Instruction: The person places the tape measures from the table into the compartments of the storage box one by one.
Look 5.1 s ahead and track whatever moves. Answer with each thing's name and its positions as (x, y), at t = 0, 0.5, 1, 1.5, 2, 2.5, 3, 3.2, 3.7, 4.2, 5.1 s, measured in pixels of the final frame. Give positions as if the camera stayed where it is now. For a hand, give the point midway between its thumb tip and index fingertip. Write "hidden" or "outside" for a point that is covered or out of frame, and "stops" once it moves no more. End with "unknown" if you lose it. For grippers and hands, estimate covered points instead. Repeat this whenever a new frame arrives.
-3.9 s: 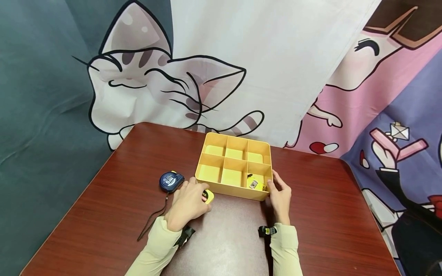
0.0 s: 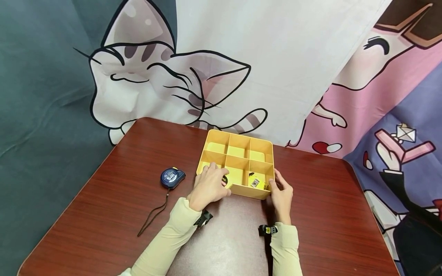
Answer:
yellow tape measure with round black label: (225, 181) (226, 180) (228, 179) (231, 176) (233, 175) (234, 174) (236, 174) (236, 173) (240, 174) stops
left hand: (229, 182) (229, 181) (232, 180) (235, 180) (238, 176) (239, 176) (238, 176) (239, 174) (242, 175) stops

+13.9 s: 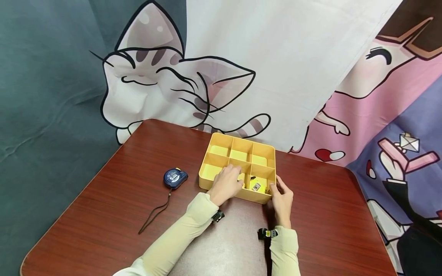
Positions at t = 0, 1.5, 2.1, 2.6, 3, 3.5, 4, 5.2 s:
left hand: (240, 179) (199, 175) (185, 177) (179, 179) stops

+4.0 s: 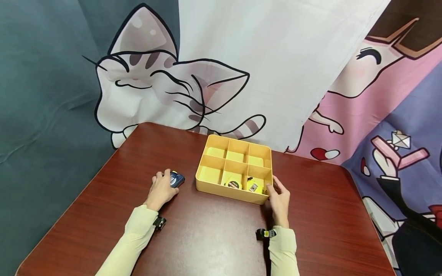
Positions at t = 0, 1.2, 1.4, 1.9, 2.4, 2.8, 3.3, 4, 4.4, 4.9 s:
left hand: (171, 181) (174, 180) (175, 179) stops

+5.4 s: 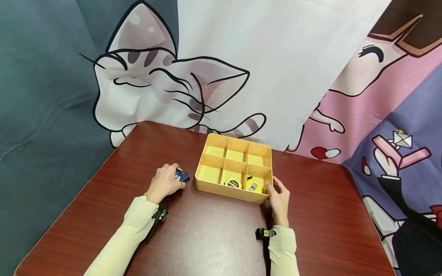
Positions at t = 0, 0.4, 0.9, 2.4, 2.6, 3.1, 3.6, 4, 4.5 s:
blue tape measure with wrist strap: (180, 176) (180, 176) (181, 175) (182, 171) (182, 170) (182, 168) stops
left hand: (179, 177) (181, 178) (181, 176) (184, 174) (185, 173) (185, 171) (185, 171) stops

